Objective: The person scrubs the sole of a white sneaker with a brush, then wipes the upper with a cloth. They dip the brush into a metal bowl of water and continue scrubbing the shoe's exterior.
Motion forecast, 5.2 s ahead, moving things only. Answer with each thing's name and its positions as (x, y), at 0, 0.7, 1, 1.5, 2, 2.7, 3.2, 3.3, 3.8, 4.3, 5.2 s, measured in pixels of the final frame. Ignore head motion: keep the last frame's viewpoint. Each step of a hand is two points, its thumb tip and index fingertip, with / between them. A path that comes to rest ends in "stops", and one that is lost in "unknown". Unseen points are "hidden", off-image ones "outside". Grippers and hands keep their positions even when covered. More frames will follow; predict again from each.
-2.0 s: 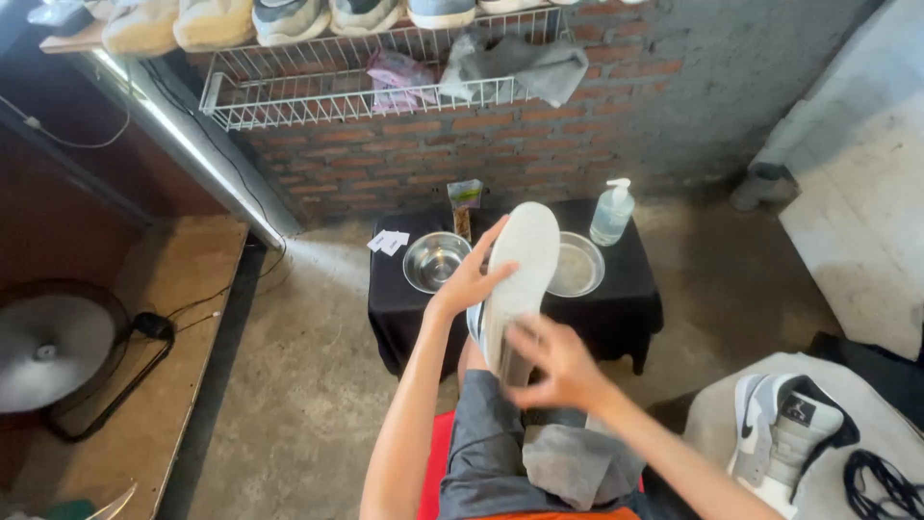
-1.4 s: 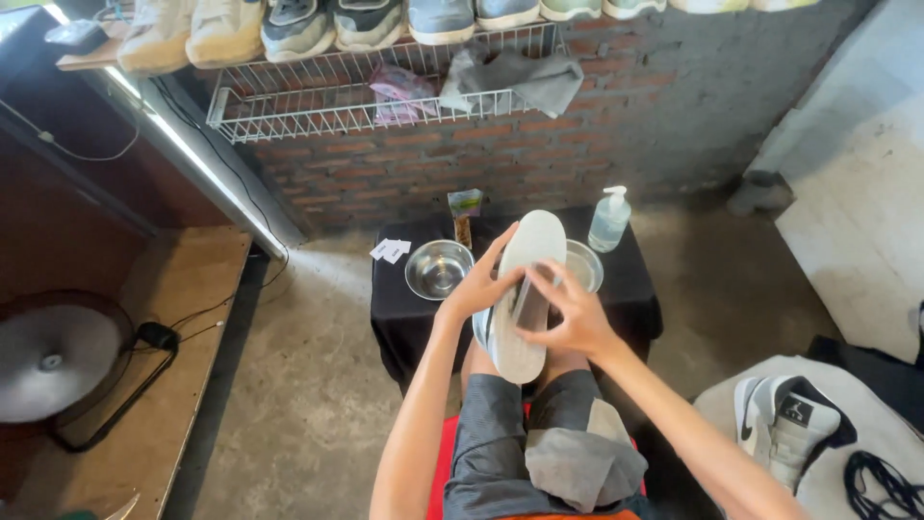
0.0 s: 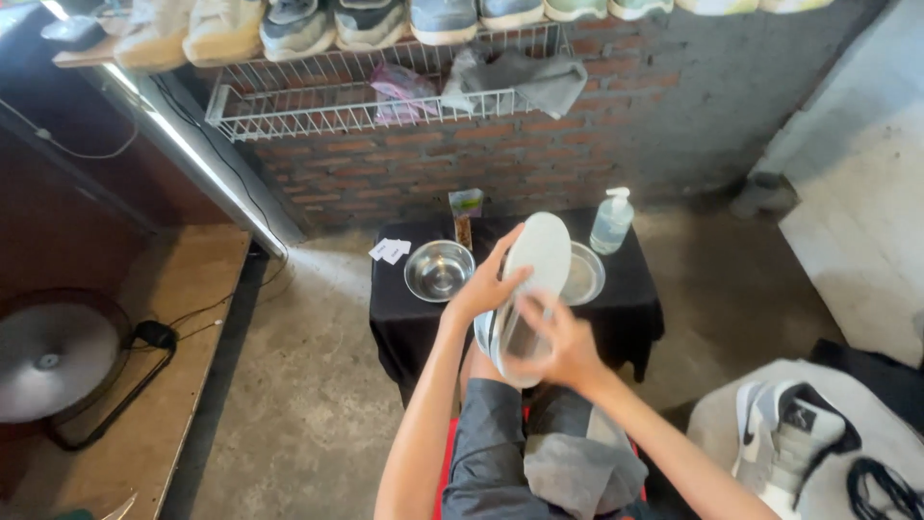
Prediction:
wooden scrub brush: (525, 334) (543, 306) (538, 320) (514, 386) (532, 330) (534, 354) (526, 357) (517, 379) (532, 384) (524, 386) (523, 312)
right hand: (499, 362)/(515, 301) (518, 325)/(553, 274) (513, 347)/(534, 289) (505, 421)/(502, 359) (511, 363)/(522, 300) (515, 385)/(526, 327) (501, 380)/(527, 330) (502, 406)/(514, 356) (514, 406)/(530, 360) (504, 410)/(514, 360) (504, 338)/(520, 285)

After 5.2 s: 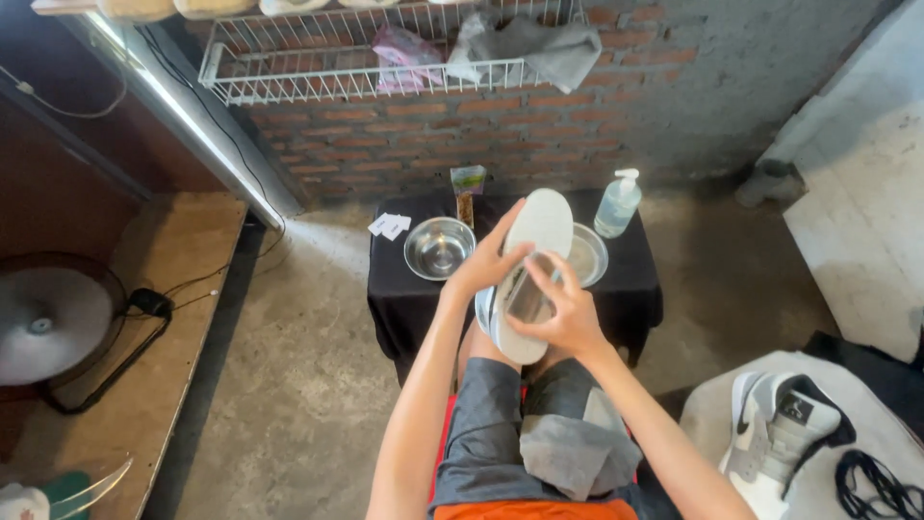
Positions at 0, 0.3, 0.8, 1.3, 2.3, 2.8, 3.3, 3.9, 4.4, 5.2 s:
sneaker with white sole: (530, 274) (528, 275) (530, 274) (524, 274) (517, 268) (512, 268) (513, 271) stops
wooden scrub brush: (527, 292) (518, 305) (510, 354) (528, 295) (542, 328) (548, 321) (527, 366) (525, 372) (552, 315) (539, 348)
left hand: (533, 243)/(526, 199) (531, 244)/(524, 200) (533, 242)/(524, 198) (527, 248)/(517, 199) (518, 235)/(503, 198) (512, 237)/(497, 197) (511, 239)/(499, 199) (517, 240)/(505, 197) (511, 241)/(497, 197) (521, 243)/(511, 199)
right hand: (506, 317)/(525, 264) (500, 336)/(503, 275) (492, 393)/(484, 332) (508, 328)/(518, 270) (517, 356)/(536, 298) (526, 348)/(539, 293) (516, 399)/(513, 342) (518, 404)/(506, 354) (527, 346)/(537, 285) (530, 383)/(518, 325)

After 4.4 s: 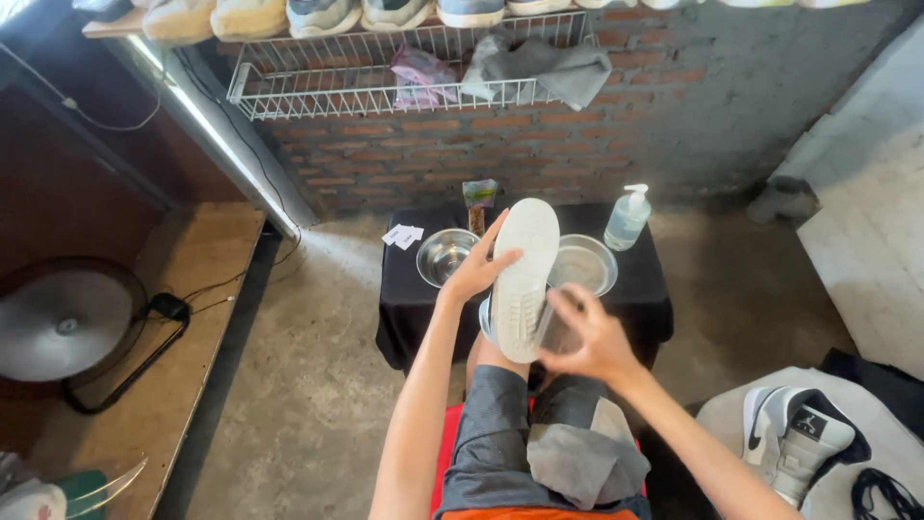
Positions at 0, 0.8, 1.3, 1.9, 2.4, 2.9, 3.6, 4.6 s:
sneaker with white sole: (521, 280) (528, 283) (530, 283) (533, 286) (538, 286) (540, 290) (537, 282) (531, 284)
wooden scrub brush: (559, 325) (546, 357) (546, 364) (557, 294) (534, 358) (547, 293) (526, 327) (582, 333)
left hand: (519, 252)/(507, 209) (530, 254)/(520, 211) (534, 254)/(525, 210) (535, 258)/(525, 213) (541, 259)/(535, 215) (544, 262)/(538, 218) (541, 256)/(535, 212) (532, 254)/(523, 212)
right hand: (534, 355)/(545, 295) (537, 392)/(526, 334) (536, 400)/(525, 341) (535, 326)/(553, 267) (520, 395)/(513, 337) (524, 326)/(545, 264) (503, 366)/(509, 303) (557, 350)/(591, 305)

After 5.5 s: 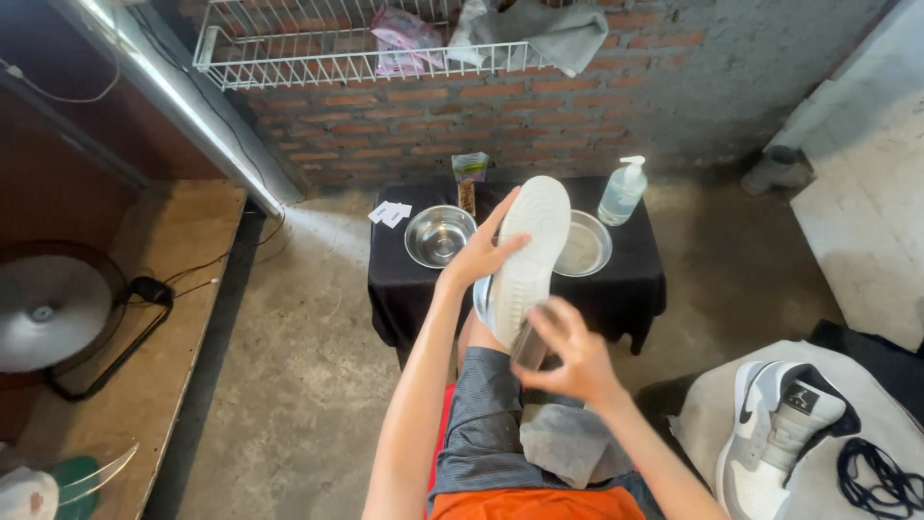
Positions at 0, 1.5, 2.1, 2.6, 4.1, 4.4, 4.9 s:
sneaker with white sole: (523, 263) (532, 288) (534, 290) (525, 277) (514, 261) (512, 260) (525, 261)
wooden scrub brush: (534, 339) (591, 224) (582, 205) (653, 258) (644, 252) stops
grey cloth: (572, 443) (572, 443) (572, 443) (572, 443) (507, 334) (574, 398) (515, 308)
left hand: (528, 234)/(518, 189) (534, 293)/(528, 220) (531, 293)/(526, 227) (520, 274)/(500, 212) (513, 247)/(494, 189) (508, 238)/(487, 184) (522, 242)/(507, 185)
right hand: (509, 368)/(527, 314) (557, 239)/(609, 190) (551, 221)/(595, 167) (629, 255)/(675, 240) (493, 316)/(516, 304) (541, 359)/(554, 360) (502, 315)/(508, 291)

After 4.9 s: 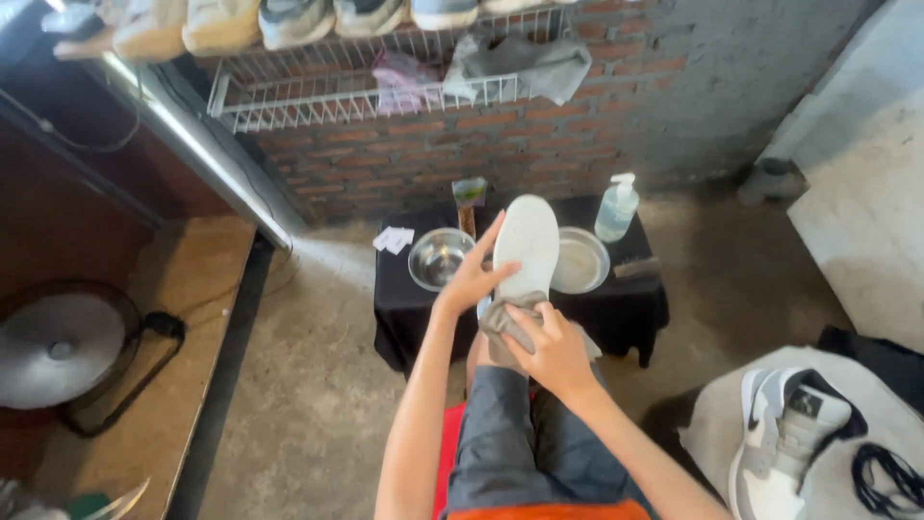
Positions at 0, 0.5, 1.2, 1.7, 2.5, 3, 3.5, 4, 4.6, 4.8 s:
sneaker with white sole: (524, 280) (527, 284) (513, 279) (519, 284) (528, 285) (532, 290) (533, 294) (536, 297) (534, 292) (529, 293)
grey cloth: (517, 326) (587, 348) (592, 400) (549, 335) (539, 344) (551, 273) (581, 272) (559, 255) (560, 251) (545, 240)
left hand: (520, 262)/(503, 208) (525, 263)/(507, 213) (505, 256)/(486, 209) (519, 263)/(502, 210) (528, 272)/(513, 215) (530, 273)/(514, 216) (536, 301)/(517, 222) (533, 315)/(521, 222) (536, 312)/(520, 220) (529, 314)/(505, 236)
right hand: (504, 333)/(509, 309) (580, 336)/(579, 308) (576, 388)/(581, 374) (535, 355)/(526, 331) (531, 359)/(522, 328) (543, 279)/(548, 251) (579, 267)/(589, 234) (553, 252)/(541, 226) (553, 212)/(552, 188) (523, 236)/(524, 199)

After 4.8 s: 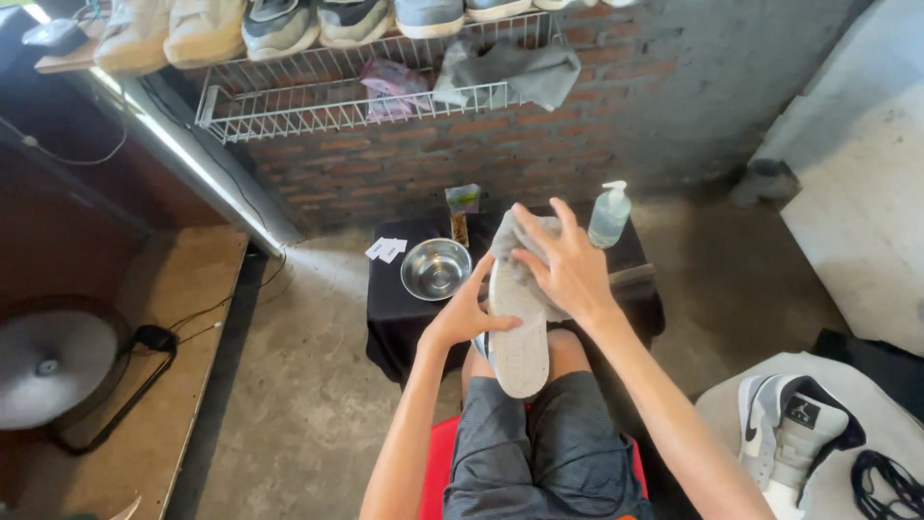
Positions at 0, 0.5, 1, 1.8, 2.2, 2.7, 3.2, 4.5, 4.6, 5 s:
sneaker with white sole: (520, 306) (517, 305) (515, 313) (509, 318) (494, 314) (485, 313) (505, 311) (523, 326) stops
grey cloth: (534, 253) (580, 303) (550, 261) (530, 258) (550, 364) (511, 358) (532, 306) (537, 311) (542, 281) (609, 329)
left hand: (520, 329)/(495, 249) (519, 326)/(497, 234) (529, 326)/(506, 244) (526, 298)/(489, 216) (497, 286)/(460, 217) (483, 281)/(433, 219) (511, 273)/(467, 207) (527, 317)/(499, 228) (534, 307)/(502, 222) (535, 312)/(502, 230)
right hand: (513, 249)/(512, 212) (562, 284)/(561, 268) (541, 227)/(546, 221) (526, 236)/(537, 227) (541, 353)/(537, 325) (516, 373)/(495, 346) (535, 306)/(541, 271) (519, 286)/(522, 262) (535, 258)/(547, 240) (595, 326)/(621, 315)

